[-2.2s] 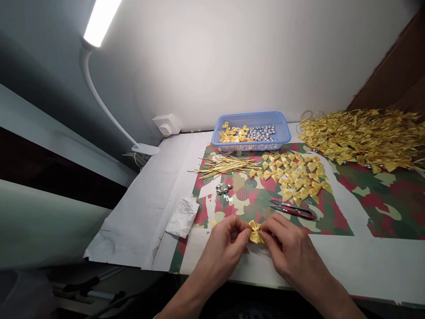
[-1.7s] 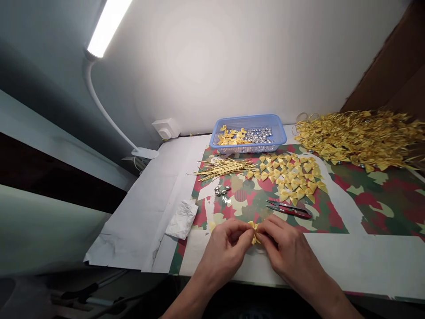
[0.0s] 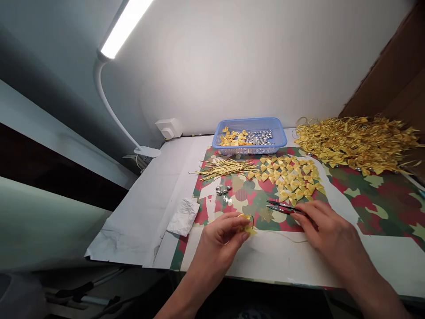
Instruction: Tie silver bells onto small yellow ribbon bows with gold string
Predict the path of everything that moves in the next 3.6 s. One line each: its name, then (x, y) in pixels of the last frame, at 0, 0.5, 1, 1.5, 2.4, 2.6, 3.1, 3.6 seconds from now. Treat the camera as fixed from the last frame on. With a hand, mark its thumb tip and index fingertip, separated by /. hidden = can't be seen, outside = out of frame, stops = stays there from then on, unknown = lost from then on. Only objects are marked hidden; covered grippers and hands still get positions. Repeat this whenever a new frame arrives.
yellow ribbon bow with bell: (247, 224) (247, 232) (245, 227) (249, 227) (253, 239) (253, 240) (258, 231) (261, 225)
red and black thread snips: (288, 208) (287, 207) (262, 242) (259, 239) (273, 237) (279, 225) (274, 228) (271, 233)
thin gold string: (290, 238) hidden hidden hidden (269, 263) (274, 262) (275, 257) (272, 253)
left hand: (250, 231)/(253, 224) (251, 239)/(248, 223) (249, 234)/(246, 218) (251, 238)/(253, 223) (259, 246)/(255, 228) (258, 246)/(255, 227) (255, 238)/(255, 209) (253, 231)/(263, 218)
right hand: (297, 212)/(295, 210) (297, 212)/(290, 211) (269, 250)/(267, 258) (265, 244)/(266, 259) (277, 239)/(271, 258) (284, 229)/(273, 236) (282, 231)/(275, 214) (269, 234)/(268, 239)

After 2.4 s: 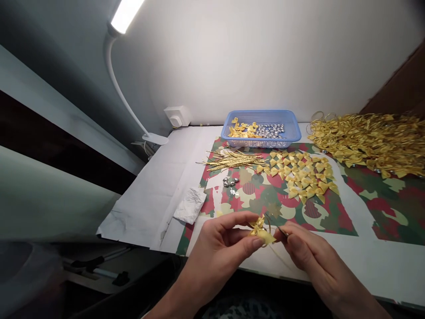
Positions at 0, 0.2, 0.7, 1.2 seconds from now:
yellow ribbon bow with bell: (262, 231) (262, 233) (268, 224) (271, 218)
red and black thread snips: (282, 231) (289, 220) (284, 222) (282, 227)
thin gold string: (279, 257) (284, 256) (285, 251) (282, 247)
left hand: (268, 239)/(263, 221) (268, 238)/(264, 220) (264, 231)/(265, 201) (262, 224)/(275, 212)
right hand: (286, 234)/(277, 252) (294, 224)/(280, 230) (290, 226)/(284, 209) (278, 228)/(277, 233)

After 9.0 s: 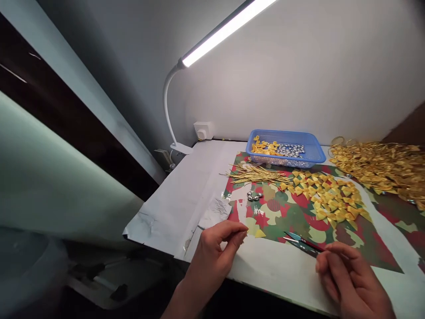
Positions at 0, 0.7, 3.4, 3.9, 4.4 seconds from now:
red and black thread snips: (305, 245) (314, 247) stops
thin gold string: hidden hidden (267, 267) (266, 275) (290, 255)
left hand: (246, 232)/(251, 234) (325, 242)/(321, 259) (238, 251)/(240, 268) (250, 286)/(224, 286) (223, 226)/(220, 209)
right hand: (330, 254)/(327, 251) outside unknown

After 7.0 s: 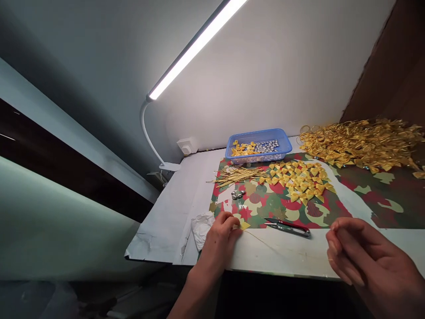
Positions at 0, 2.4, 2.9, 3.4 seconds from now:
thin gold string: (264, 242) (313, 251) (313, 254) (306, 246)
left hand: (236, 227)/(242, 230) (250, 248)/(258, 261) (258, 263)/(260, 272) (257, 257)/(240, 262)

